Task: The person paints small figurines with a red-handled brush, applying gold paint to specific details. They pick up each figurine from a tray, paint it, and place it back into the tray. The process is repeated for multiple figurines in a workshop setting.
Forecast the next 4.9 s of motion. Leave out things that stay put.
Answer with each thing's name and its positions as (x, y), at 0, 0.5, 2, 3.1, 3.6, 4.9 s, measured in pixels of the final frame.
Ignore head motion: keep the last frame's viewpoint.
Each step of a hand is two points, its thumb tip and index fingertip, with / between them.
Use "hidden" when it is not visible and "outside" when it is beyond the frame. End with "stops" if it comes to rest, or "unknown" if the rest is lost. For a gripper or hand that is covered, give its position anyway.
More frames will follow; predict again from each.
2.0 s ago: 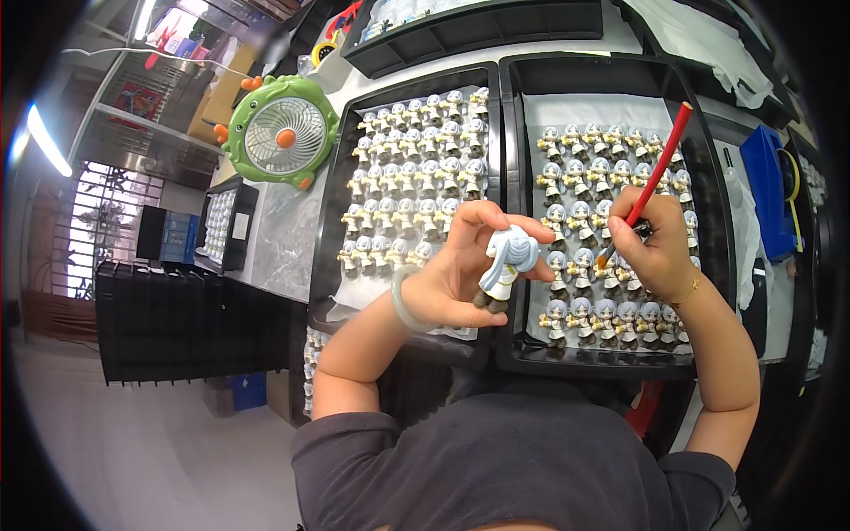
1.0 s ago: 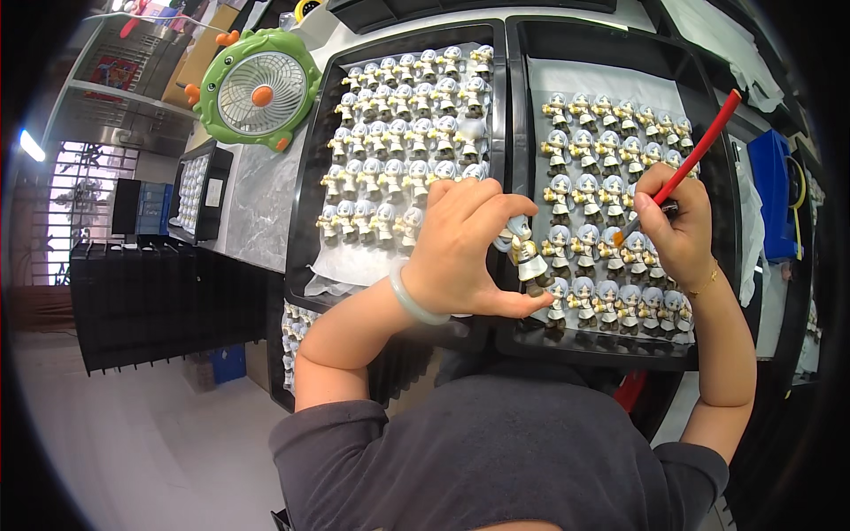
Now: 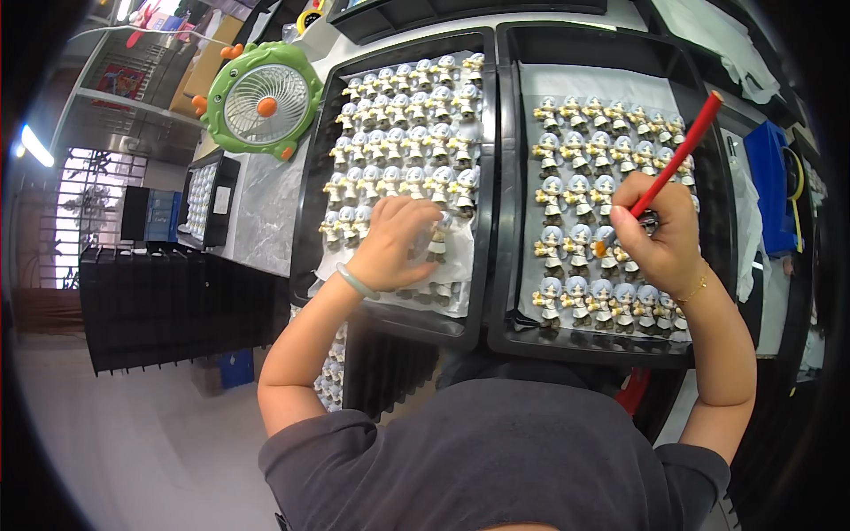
red-handled paintbrush: (661, 178) (587, 169) (625, 143) (670, 165) (670, 161) (588, 202)
white and gold figurine: (547, 113) hidden (519, 176) (536, 261) (451, 171) hidden
white and gold figurine: (572, 113) (572, 113) (572, 113) (572, 113) (572, 113) (562, 98)
left hand: (432, 262)/(445, 219) (414, 265)/(412, 236) (471, 180)/(510, 141) (539, 299)/(533, 222) (465, 210)/(465, 146) (563, 100)/(554, 81)
right hand: (618, 211)/(626, 220) (585, 228)/(593, 219) (603, 204)/(607, 198) (628, 195)/(633, 203) (629, 188)/(635, 198) (581, 236)/(593, 233)

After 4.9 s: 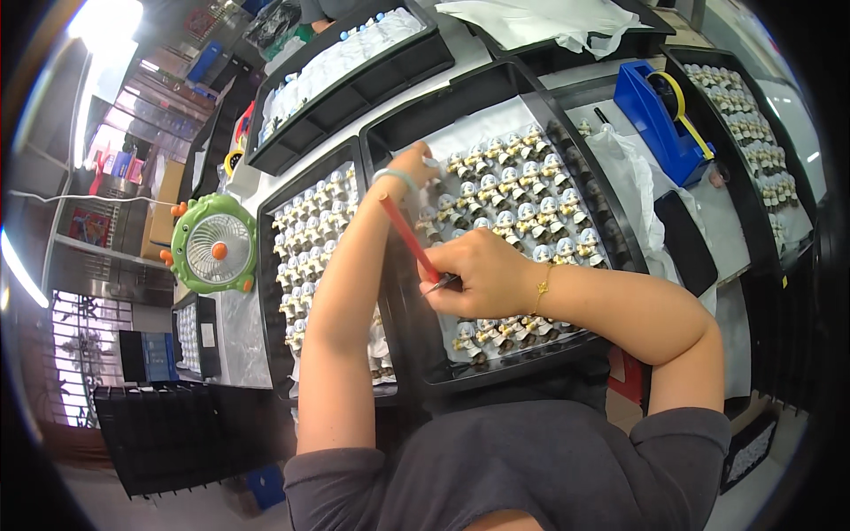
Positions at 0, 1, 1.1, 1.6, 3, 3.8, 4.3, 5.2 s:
red-handled paintbrush: (425, 262) (474, 198) (475, 198) (475, 201) (430, 271) (440, 224) (394, 202) (476, 186)
white and gold figurine: (430, 167) (389, 311) (403, 311) (417, 317) hidden hidden hidden (286, 376)
white and gold figurine: (457, 165) (457, 165) (457, 165) (457, 165) (457, 165) (466, 156) (433, 143) (387, 269)
left hand: (433, 168)/(423, 154) (398, 344)/(378, 276) (406, 339)/(394, 280) (419, 347)/(398, 294) (440, 171)/(431, 156) (470, 175)/(468, 146) (434, 152)/(425, 135) (400, 308)/(384, 238)
right hand: (429, 289)/(441, 282) (452, 243)/(463, 244) (452, 244)/(463, 246) (455, 245)/(466, 245) (438, 300)/(449, 294) (444, 264)/(448, 256) (419, 256)/(421, 246) (460, 224)/(466, 227)

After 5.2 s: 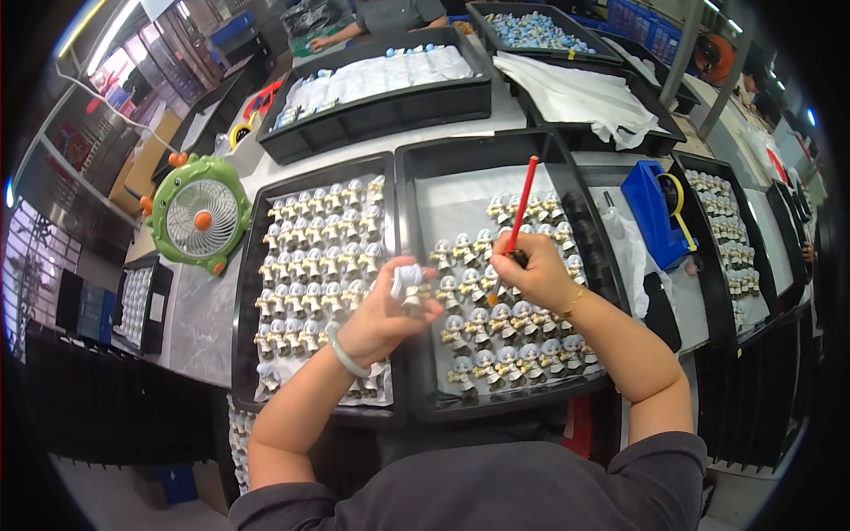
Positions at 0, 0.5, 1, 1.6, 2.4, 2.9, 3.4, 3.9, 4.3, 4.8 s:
red-handled paintbrush: (515, 232) (525, 242) (538, 245) (535, 257) (542, 252) (537, 257) (535, 261) (452, 329) (473, 287) (520, 245)
white and gold figurine: (409, 288) (407, 300) (421, 320) (415, 320) (273, 374) stops
white and gold figurine: (497, 208) (497, 208) (497, 208) (497, 208) (497, 208) (497, 208) (497, 208) (497, 208) (494, 207) (404, 254)
left hand: (419, 329)/(414, 257) (423, 347)/(411, 261) (442, 345)/(423, 285) (440, 336)/(416, 294) (287, 392)/(279, 351) (273, 390)/(267, 360) (261, 383)/(264, 354) (429, 239)/(431, 229) (499, 201)/(488, 195) (394, 238)/(415, 222)
right hand: (493, 262)/(494, 266) (496, 274)/(502, 277) (503, 274)/(508, 281) (499, 278)/(501, 281) (507, 276)/(511, 283) (502, 281)/(508, 289) (498, 287)/(505, 293) (469, 364)/(469, 362) (474, 330)/(484, 333) (498, 274)/(504, 287)

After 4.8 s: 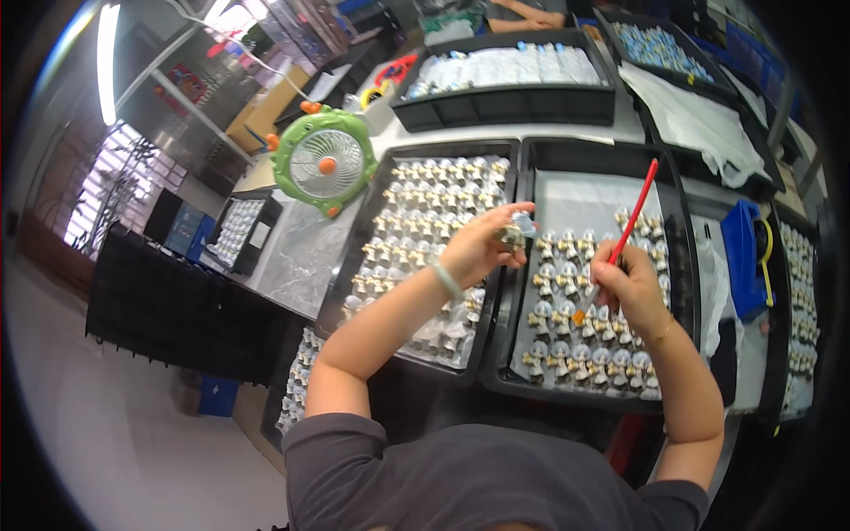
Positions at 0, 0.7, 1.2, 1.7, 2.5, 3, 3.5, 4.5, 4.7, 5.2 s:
red-handled paintbrush: (620, 244) (638, 239) (630, 262) (632, 298) (625, 265) (610, 276) (540, 292) (663, 224) (659, 226) (649, 229)
white and gold figurine: (518, 230) (522, 290) (526, 303) (528, 307) (379, 308) (383, 318) (385, 317) stops
white and gold figurine: (623, 220) (623, 220) (623, 220) (623, 220) (623, 220) (623, 220) (623, 220) (522, 288) (521, 307) (527, 318)
left hand: (513, 213)/(533, 205) (521, 317)/(533, 261) (524, 330)/(528, 275) (520, 337)/(530, 275) (382, 326)/(387, 292) (369, 331)/(393, 312) (598, 215)/(600, 201) (517, 336)/(523, 243) (513, 353)/(524, 262) (518, 350)/(535, 280)
right hand: (596, 266)/(599, 279) (609, 251)/(607, 264) (600, 269)/(591, 271) (589, 297)/(581, 293) (593, 271)/(588, 275) (567, 298)/(567, 298) (545, 323)/(559, 323) (637, 229)/(632, 248) (635, 228)/(630, 249) (626, 236)/(621, 254)

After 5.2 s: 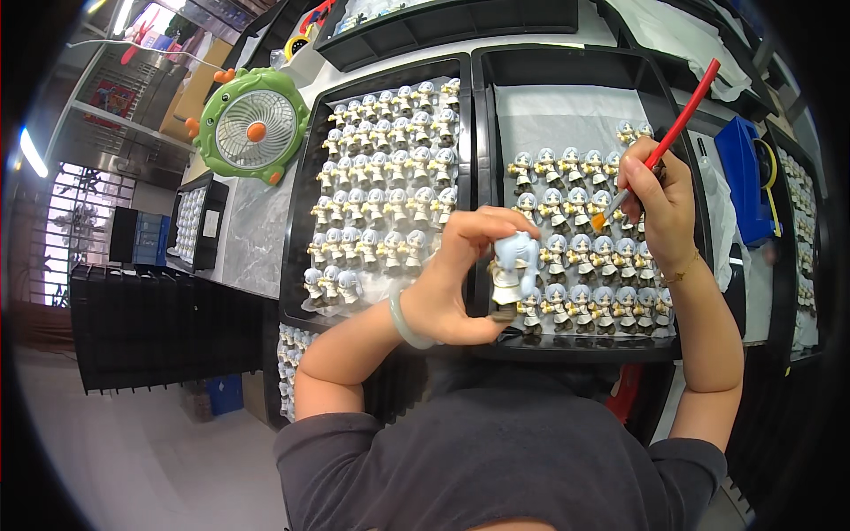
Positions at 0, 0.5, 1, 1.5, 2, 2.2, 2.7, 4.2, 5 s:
red-handled paintbrush: (657, 150) (647, 206) (643, 196) (653, 197) (635, 225) (576, 250) (521, 225) (634, 170) (610, 214)
white and gold figurine: (513, 273) (520, 272) (485, 210) (365, 291) (355, 289) hidden hidden (365, 290) (365, 290)
white and gold figurine: (626, 134) (626, 134) (626, 134) (626, 134) (626, 134) (626, 134) (611, 125) (516, 262) (510, 269)
left hand: (506, 314)/(517, 229) (522, 312)/(522, 233) (492, 242)/(483, 185) (370, 319)/(373, 270) (356, 309)/(369, 267) (356, 301)/(371, 256) (620, 127)/(605, 112) (519, 309)/(521, 225) (516, 302)/(512, 236)
right hand: (629, 160)/(624, 182) (605, 213)/(591, 225) (596, 201)/(586, 206) (601, 205)/(592, 210) (576, 242)/(571, 247) (549, 276)/(551, 274) (547, 289)/(546, 290) (612, 188)/(608, 217) (581, 222)/(571, 236)

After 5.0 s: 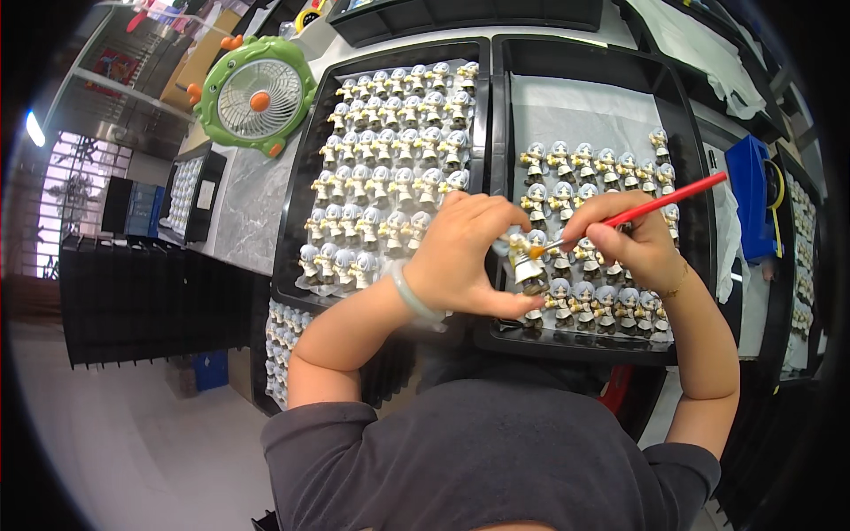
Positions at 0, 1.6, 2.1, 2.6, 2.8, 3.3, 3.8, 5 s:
red-handled paintbrush: (630, 214) (567, 275) (616, 186) (654, 162) (649, 165) (653, 170) (637, 205) (658, 221)
white and gold figurine: (525, 260) (433, 318) hidden hidden hidden hidden hidden hidden
white and gold figurine: (659, 143) (636, 129) (557, 114) (495, 220) (498, 230) (522, 255) (525, 261) (405, 275)
left hand: (524, 294)/(526, 226) (646, 137)/(637, 122) (551, 99)/(560, 85) (494, 282)/(495, 164) (490, 292)/(498, 179) (514, 287)/(535, 215) (520, 302)/(518, 232) (392, 303)/(415, 258)
right hand: (600, 219)/(588, 232) (589, 332)/(596, 340) (592, 234)/(592, 255) (635, 174)/(628, 196) (631, 174)/(624, 196) (628, 181)/(619, 204) (593, 223)/(578, 229) (596, 250)/(582, 256)

